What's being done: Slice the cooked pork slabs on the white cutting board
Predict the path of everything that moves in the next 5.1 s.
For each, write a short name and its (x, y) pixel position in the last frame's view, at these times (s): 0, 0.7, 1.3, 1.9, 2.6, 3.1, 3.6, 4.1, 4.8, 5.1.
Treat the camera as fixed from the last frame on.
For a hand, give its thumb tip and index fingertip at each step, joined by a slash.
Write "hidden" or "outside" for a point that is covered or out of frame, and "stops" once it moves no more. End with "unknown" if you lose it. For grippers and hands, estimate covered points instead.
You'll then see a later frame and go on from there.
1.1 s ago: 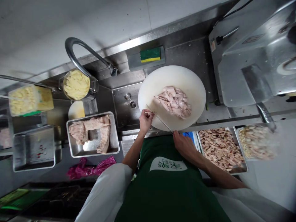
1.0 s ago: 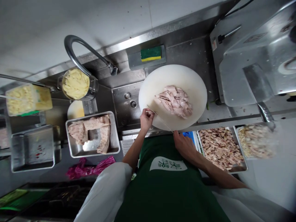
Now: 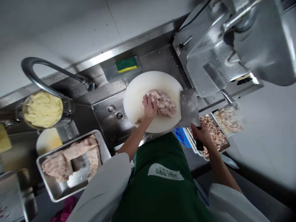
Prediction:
black-handled steel cleaver: (190, 110) (172, 100) (184, 97) (183, 119) (173, 120) (172, 121) (172, 123) (168, 120) (170, 123) (167, 121)
small cooked pork piece: (138, 122) (138, 122) (139, 112) (156, 120) (157, 120) (158, 120) (157, 121) hidden hidden hidden
pile of pork slices: (161, 103) (160, 100) (158, 94) stops
left hand: (155, 101)/(151, 94) (172, 104)/(165, 94) (149, 113)/(147, 108) (161, 118)/(157, 121) (166, 132)/(164, 120) (167, 133)/(164, 120) (167, 134)/(164, 120) (165, 135)/(163, 121) (162, 135)/(163, 122) unknown
right hand: (191, 124)/(195, 129) (174, 116)/(175, 119) (191, 112)/(192, 114) (193, 130)/(197, 136) (183, 128)/(186, 131) (183, 129)/(186, 131) (181, 130)/(184, 132) (179, 129)/(182, 132) stops

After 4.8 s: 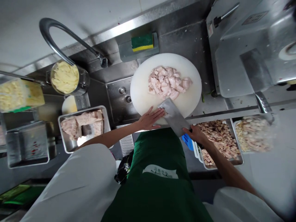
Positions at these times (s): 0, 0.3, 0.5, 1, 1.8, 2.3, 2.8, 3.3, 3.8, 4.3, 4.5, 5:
black-handled steel cleaver: (174, 117) (171, 114) (170, 112) (164, 114) (169, 114) (173, 114) (172, 117) (172, 120) (169, 118) (167, 115) (163, 115) (163, 111)
small cooked pork piece: hidden hidden hidden (151, 111) (162, 116) (161, 116) hidden hidden hidden (158, 114) (153, 114) (155, 115)
right hand: (181, 127)/(185, 131) (180, 125)/(184, 128) (179, 124)/(184, 127) (175, 128)/(180, 129) unknown

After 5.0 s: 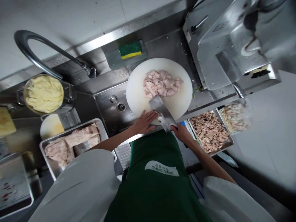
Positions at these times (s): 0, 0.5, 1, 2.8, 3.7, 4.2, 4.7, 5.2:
black-handled steel cleaver: (162, 112) (170, 110) (195, 103) (158, 103) (161, 98) (162, 101) stops
long cooked pork slab: (107, 141) (107, 141) (107, 141) hidden (149, 117) (150, 117) (151, 114) (152, 113)
left hand: (155, 127)/(158, 115) (146, 121)/(139, 111) (164, 95)/(154, 87) unknown
right hand: (172, 126)/(175, 128) (179, 124)/(181, 128) (199, 117)/(199, 121) (171, 113)/(175, 114) (178, 112)/(174, 109) (182, 114)/(178, 112) (182, 115)/(177, 113) (187, 118)/(181, 117)

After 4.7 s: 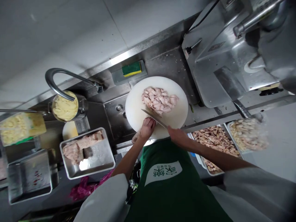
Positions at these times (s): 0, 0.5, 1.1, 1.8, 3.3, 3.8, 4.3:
black-handled steel cleaver: (155, 118) (155, 120) (151, 116) (142, 109) (153, 119) (145, 112) (158, 123)
right hand: (173, 133)/(169, 130) (177, 137)/(173, 135) (170, 129)/(166, 127) (162, 123)/(159, 122) (175, 135)/(172, 135) (163, 124)/(160, 123) (176, 136)/(172, 136)

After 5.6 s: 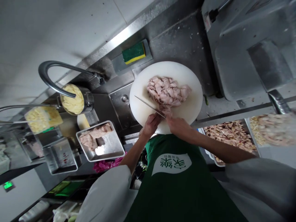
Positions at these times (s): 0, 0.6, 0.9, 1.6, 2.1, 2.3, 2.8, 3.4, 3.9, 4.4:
black-handled steel cleaver: (151, 107) (163, 118) (149, 107) (146, 107) (160, 118) (159, 118) (151, 108) (158, 117) (158, 119) (147, 103)
long cooked pork slab: (144, 129) (148, 124) (148, 124) (148, 125) (149, 124) stops
right hand: (171, 121)/(167, 118) (180, 133)/(176, 131) (169, 121)/(165, 118) (168, 122)/(165, 120) (178, 134)/(174, 132) (180, 136)/(175, 133) (172, 124)/(168, 120) (175, 132)/(171, 128) (180, 138)/(176, 137) (164, 118)/(161, 116)

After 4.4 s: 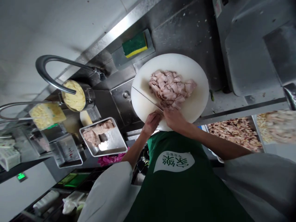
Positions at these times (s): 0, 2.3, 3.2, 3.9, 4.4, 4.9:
black-handled steel cleaver: (148, 99) (171, 110) (172, 102) (167, 106) (166, 111) (163, 107)
long cooked pork slab: (152, 121) (133, 123) (153, 114) (153, 116) (154, 113) (155, 110)
left hand: (159, 120)/(160, 116) (141, 126)/(128, 116) (156, 121)/(153, 111) (163, 112)/(163, 106) (162, 109)/(164, 107) (162, 109)/(163, 108)
right hand: (166, 115)/(163, 113) (189, 117)/(192, 116) (189, 116)/(191, 113) (184, 121)/(184, 117) (189, 130)/(184, 126) (190, 130)/(184, 127)

